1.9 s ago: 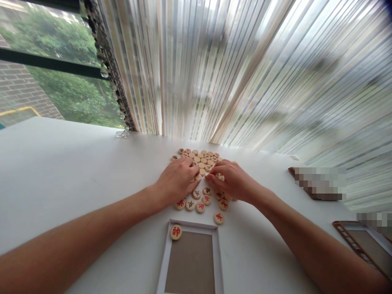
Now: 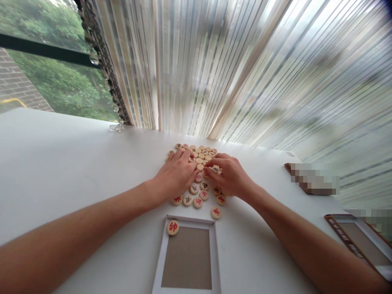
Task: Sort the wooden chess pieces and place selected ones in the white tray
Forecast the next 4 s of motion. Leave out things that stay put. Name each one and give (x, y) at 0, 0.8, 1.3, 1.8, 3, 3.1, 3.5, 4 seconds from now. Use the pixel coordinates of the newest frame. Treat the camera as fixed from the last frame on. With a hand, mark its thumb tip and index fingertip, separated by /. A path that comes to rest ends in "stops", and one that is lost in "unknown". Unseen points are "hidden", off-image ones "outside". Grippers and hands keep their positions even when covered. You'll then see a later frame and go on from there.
left hand: (197, 170)/(193, 172) (187, 169)/(190, 170) (186, 174)/(191, 176) (191, 173)/(187, 177) (187, 166)/(184, 167) (185, 167)/(182, 168) (188, 170)/(185, 170) (188, 165)/(187, 168)

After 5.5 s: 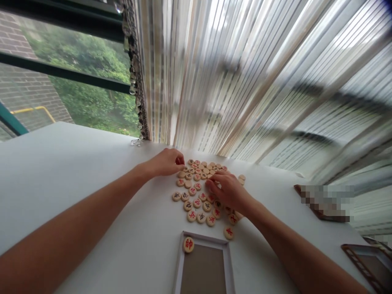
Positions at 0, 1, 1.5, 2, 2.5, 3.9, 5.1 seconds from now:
left hand: (183, 168)/(183, 168) (186, 177)/(183, 177) (185, 171)/(182, 176) (187, 173)/(185, 175) (188, 172)/(186, 174) (192, 180)/(189, 184) (190, 180)/(194, 183)
right hand: (208, 181)/(208, 188) (211, 177)/(215, 187) (212, 177)/(210, 177) (210, 181)/(209, 180) (212, 178)/(213, 186) (213, 175)/(215, 185) (215, 175)/(216, 179)

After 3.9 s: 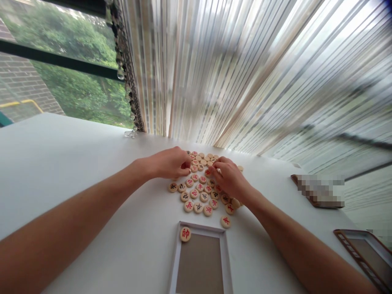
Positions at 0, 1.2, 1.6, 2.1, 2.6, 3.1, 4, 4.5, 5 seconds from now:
round wooden chess piece with red character: hidden hidden (235, 202) (237, 202) (242, 207) (244, 210) stops
left hand: (188, 171)/(186, 176) (187, 172)/(191, 175) (190, 166)/(191, 171) (204, 170)/(203, 174) (205, 176)/(203, 178) (204, 176)/(204, 179) (225, 169)/(224, 170) (234, 184)/(234, 189) (235, 185)/(236, 189)
right hand: (210, 166)/(212, 176) (212, 166)/(213, 170) (242, 174)/(242, 177) (239, 208)/(235, 200) (243, 209)/(239, 208) (245, 203)/(242, 208) (233, 196)/(231, 194) (232, 198)/(235, 198) (234, 192)/(232, 195)

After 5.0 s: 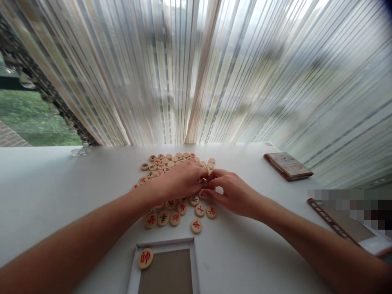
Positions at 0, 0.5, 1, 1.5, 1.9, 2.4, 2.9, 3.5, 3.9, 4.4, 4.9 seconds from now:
left hand: (204, 184)/(206, 187) (205, 177)/(203, 183) (202, 175)/(204, 181) (197, 168)/(199, 172) (196, 169)/(197, 176) (203, 174)/(200, 178) (203, 174)/(200, 178) (201, 170)/(200, 177) (197, 166)/(203, 169) (192, 173)/(196, 174) (195, 167)/(194, 172)
right hand: (204, 191)/(202, 195) (213, 175)/(212, 178) (212, 182)/(205, 182) (213, 182)/(210, 182) (214, 175)/(218, 184) (214, 174)/(212, 172) (215, 173)/(213, 173) (215, 171)/(213, 172) (215, 172)/(213, 173) (214, 173)/(211, 175) (213, 173)/(211, 176)

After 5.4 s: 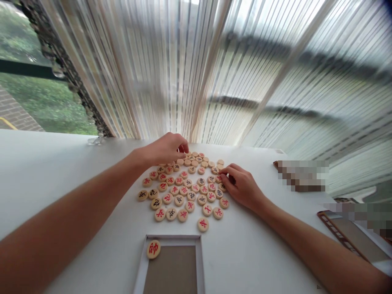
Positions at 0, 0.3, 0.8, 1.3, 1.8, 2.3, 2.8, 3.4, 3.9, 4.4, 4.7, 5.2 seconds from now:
round wooden chess piece with black 将 character: hidden hidden hidden hidden hidden hidden hidden (195, 164) (164, 220) (157, 249) (156, 260) (155, 261)
left hand: (186, 157)/(187, 156) (188, 166)/(189, 165) (191, 163)/(189, 166) (194, 162)/(195, 162) (196, 170)/(196, 169) (201, 164)/(200, 166) (184, 151)/(185, 151) (159, 173)/(162, 176) (153, 235)/(160, 225) (156, 262)/(164, 242) (157, 271)/(165, 253) (156, 271)/(167, 251)
right hand: (222, 175)/(218, 177) (222, 175)/(218, 178) (222, 175)/(218, 178) (222, 176)/(218, 177) (222, 176)/(219, 178) (222, 176)/(219, 177) (221, 168)/(218, 170) (190, 168)/(189, 160) (158, 226)/(168, 209) (155, 260)/(161, 238) (157, 263)/(160, 246) (157, 267)/(157, 246)

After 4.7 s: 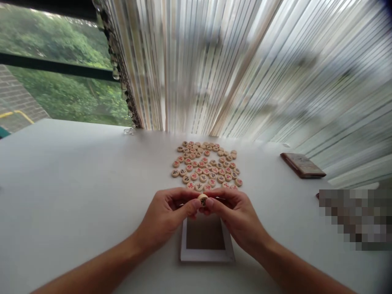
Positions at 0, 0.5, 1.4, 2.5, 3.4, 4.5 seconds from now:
left hand: (207, 202)/(207, 199) (207, 202)/(208, 197) (207, 206)/(211, 199) (205, 216)/(213, 203) (210, 211)/(206, 197) (210, 216)/(211, 200)
right hand: (205, 200)/(203, 194) (206, 202)/(202, 193) (205, 204)/(205, 199) (201, 217)/(207, 202) (202, 210)/(202, 195) (203, 212)/(209, 205)

